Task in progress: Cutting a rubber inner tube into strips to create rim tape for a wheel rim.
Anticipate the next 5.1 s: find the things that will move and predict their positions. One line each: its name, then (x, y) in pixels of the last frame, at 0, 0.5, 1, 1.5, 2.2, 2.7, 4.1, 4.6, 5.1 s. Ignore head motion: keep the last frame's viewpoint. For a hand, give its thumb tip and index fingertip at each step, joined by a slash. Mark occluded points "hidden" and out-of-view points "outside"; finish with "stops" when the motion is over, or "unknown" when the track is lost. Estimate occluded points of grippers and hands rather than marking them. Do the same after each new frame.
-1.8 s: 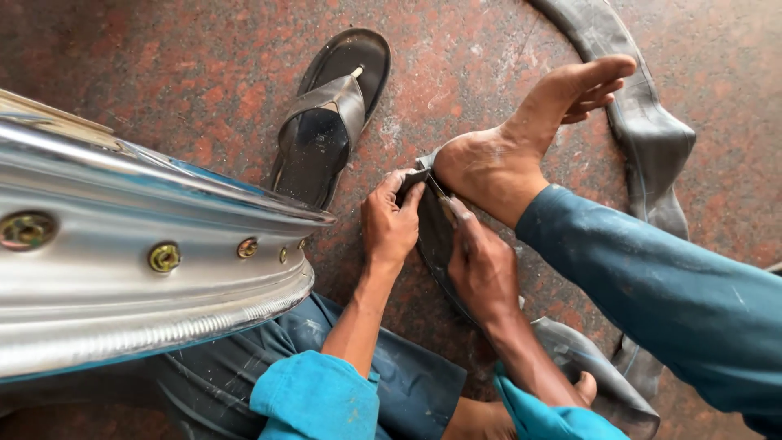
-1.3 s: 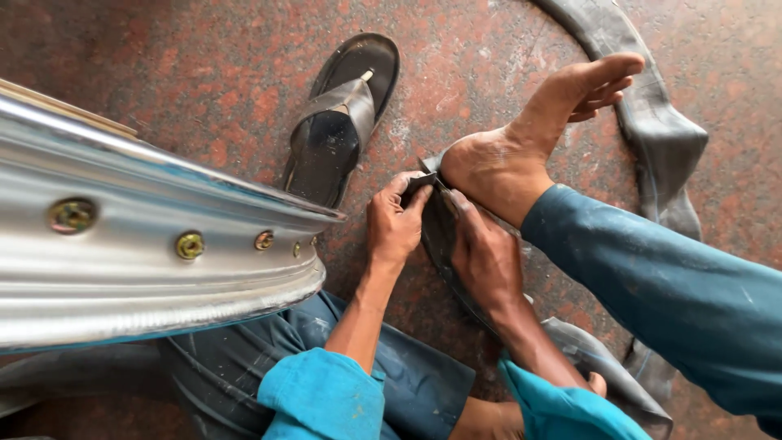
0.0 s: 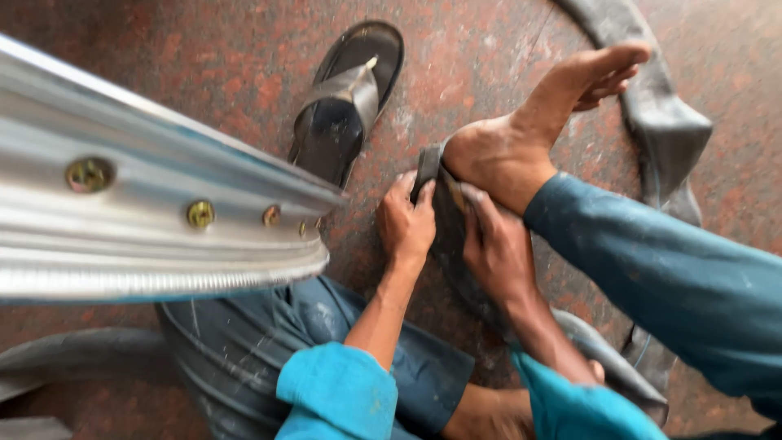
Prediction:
grey rubber inner tube: (448, 238) (448, 242) (442, 246) (456, 262) (445, 247) (444, 253) (444, 257) stops
knife with brown handle: (456, 192) (459, 211) (448, 204) (504, 198) (442, 204) (449, 222) (451, 222) (442, 225) (433, 216)
left hand: (432, 182)/(423, 175) (430, 188)/(423, 183) (428, 193)/(425, 188) (425, 203)/(419, 203) (426, 194)/(411, 191) (424, 201)/(417, 197) (422, 205)/(412, 210) (422, 207)/(421, 208) (426, 212)/(424, 214)
right hand: (471, 216)/(465, 193) (471, 232)/(464, 203) (465, 225)/(456, 200) (528, 232)/(527, 197) (465, 234)/(451, 201) (467, 255)/(453, 217) (470, 250)/(460, 218) (463, 251)/(448, 218) (458, 248)/(442, 217)

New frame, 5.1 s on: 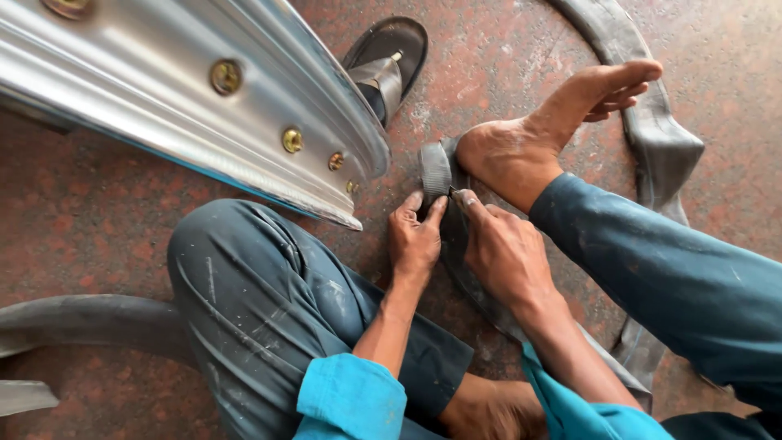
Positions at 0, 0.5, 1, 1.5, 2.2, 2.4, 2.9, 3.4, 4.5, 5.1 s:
grey rubber inner tube: (455, 244) (460, 251) (472, 255) (478, 248) (462, 239) (459, 235) (461, 236) (458, 240) (478, 246) (461, 236)
knife with brown handle: (457, 197) (470, 223) (616, 256) (510, 230) (470, 195) (471, 202) (468, 197) (473, 224) (582, 199) (485, 203)
left hand: (444, 197)/(441, 200) (442, 200)/(431, 200) (442, 202)/(423, 191) (452, 179)/(429, 172) (448, 180)/(433, 186) (446, 179)/(430, 186) (449, 183)/(440, 192) (446, 185)/(441, 189) (445, 187)/(428, 181) (442, 174)/(430, 176)
right hand: (478, 229)/(465, 198) (498, 248)/(488, 218) (634, 307)/(647, 260) (527, 266)/(525, 222) (489, 219)/(483, 191) (488, 231)/(479, 200) (486, 228)/(475, 195) (490, 249)/(479, 214) (591, 234)/(601, 197) (497, 230)/(499, 200)

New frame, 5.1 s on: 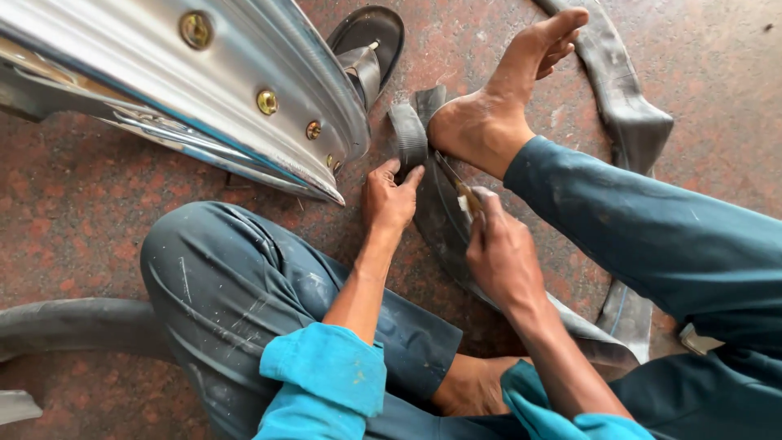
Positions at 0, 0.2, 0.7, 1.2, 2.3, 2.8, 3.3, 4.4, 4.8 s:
grey rubber inner tube: (445, 229) (439, 227) (431, 229) (432, 234) (428, 234) (447, 246) (449, 245) (429, 235) (428, 234)
knife with brown handle: (464, 193) (451, 186) (434, 180) (434, 192) (431, 200) (520, 190) (535, 214) (436, 195) (434, 196)
left hand: (423, 169)/(411, 171) (421, 167)/(412, 169) (421, 170)/(405, 175) (417, 174)/(404, 178) (417, 179)/(413, 181) (419, 181)/(400, 188) (415, 174)/(404, 173) (414, 170)/(410, 168) (416, 172)/(408, 174)
right hand: (477, 219)/(477, 190) (467, 213)/(463, 182) (449, 208)/(441, 177) (452, 218)/(439, 186) (452, 228)/(444, 195) (539, 221)/(540, 192) (545, 251)/(550, 215) (456, 224)/(452, 193) (454, 224)/(444, 190)

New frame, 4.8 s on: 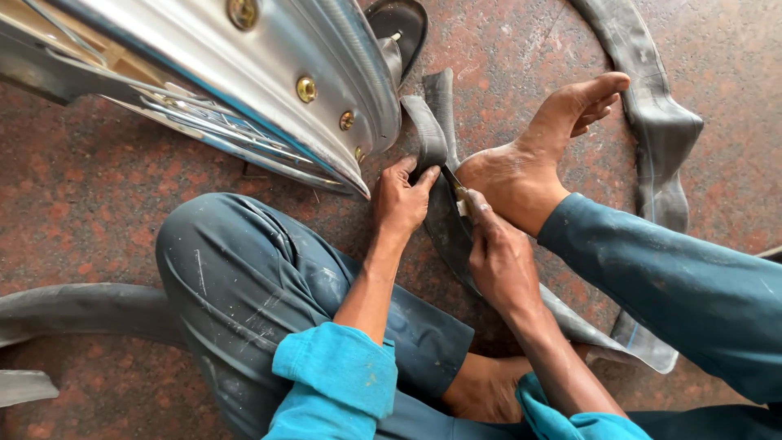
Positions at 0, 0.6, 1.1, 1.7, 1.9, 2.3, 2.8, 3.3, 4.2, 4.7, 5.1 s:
grey rubber inner tube: (450, 232) (447, 232) (441, 237) (442, 240) (435, 235) (432, 227) (459, 239) (464, 227) (450, 215) (444, 210) (440, 206)
knife with brown handle: (459, 194) (458, 189) (452, 207) (456, 216) (444, 195) (442, 202) (575, 207) (538, 203) (458, 146) (450, 163) (445, 158)
left hand: (439, 169)/(431, 171) (437, 170)/(435, 168) (431, 171)/(428, 169) (430, 172)/(429, 167) (430, 173)/(432, 163) (430, 174)/(431, 167) (435, 178)/(427, 167) (445, 156)/(436, 136) (439, 141)/(429, 144) (434, 146)/(432, 141) (434, 151)/(433, 146)
right hand: (480, 223)/(471, 188) (475, 219)/(465, 185) (473, 236)/(461, 195) (472, 245)/(462, 205) (467, 235)/(460, 191) (461, 240)/(453, 194) (577, 248)/(589, 212) (544, 236)/(551, 204) (475, 174)/(464, 145) (469, 192)/(458, 153) (461, 188)/(453, 150)

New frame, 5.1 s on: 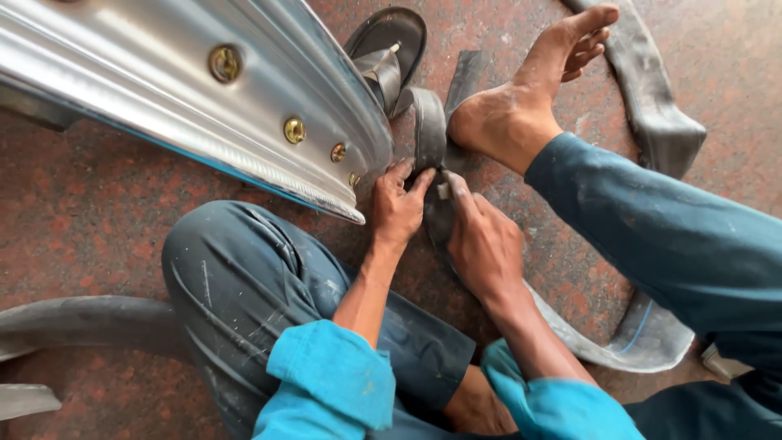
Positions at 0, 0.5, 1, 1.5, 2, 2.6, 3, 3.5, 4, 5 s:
grey rubber inner tube: (439, 226) (437, 224) (459, 248) (458, 248) (448, 232) (437, 219) (433, 223) (433, 213) (435, 225) (437, 222)
knife with brown handle: (444, 182) (445, 181) (523, 190) (513, 207) (472, 192) (450, 171) (447, 190) (446, 178) (449, 202) (455, 193)
left hand: (432, 171)/(432, 166) (429, 174)/(428, 166) (428, 176)/(417, 169) (433, 176)/(423, 168) (441, 156)/(415, 140) (438, 155)/(429, 143) (434, 164)/(430, 157) (435, 171)/(433, 166) (435, 176)/(434, 164) (427, 173)/(410, 171)
right hand: (460, 212)/(452, 175) (469, 211)/(461, 176) (534, 225)/(542, 196) (522, 235)/(530, 206) (485, 220)/(487, 191) (460, 203)/(462, 168) (455, 217)/(459, 178) (459, 218)/(461, 175) (460, 239)/(459, 187) (475, 228)/(473, 190)

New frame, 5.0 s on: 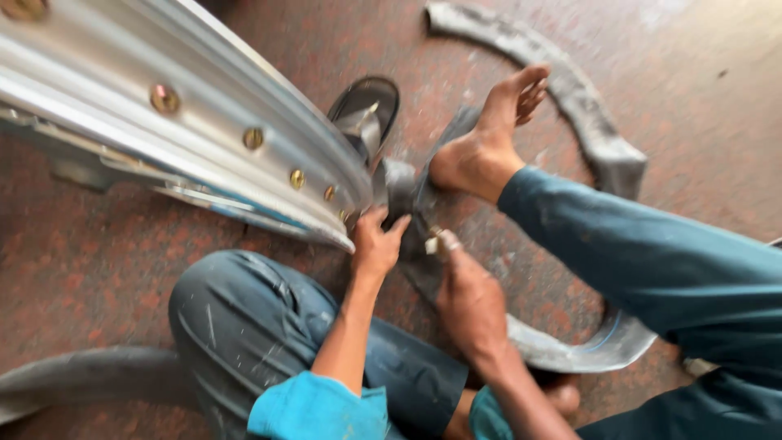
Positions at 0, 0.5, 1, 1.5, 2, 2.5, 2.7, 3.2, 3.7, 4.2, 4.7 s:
grey rubber inner tube: (422, 263) (395, 244) (376, 231) (421, 266) (422, 280) (418, 268) (439, 275) (424, 272) (411, 273) (413, 282) (407, 279)
knife with brown handle: (433, 236) (431, 238) (429, 240) (428, 243) (432, 258) (422, 240) (473, 232) (427, 246) (412, 246) (416, 260) (406, 250)

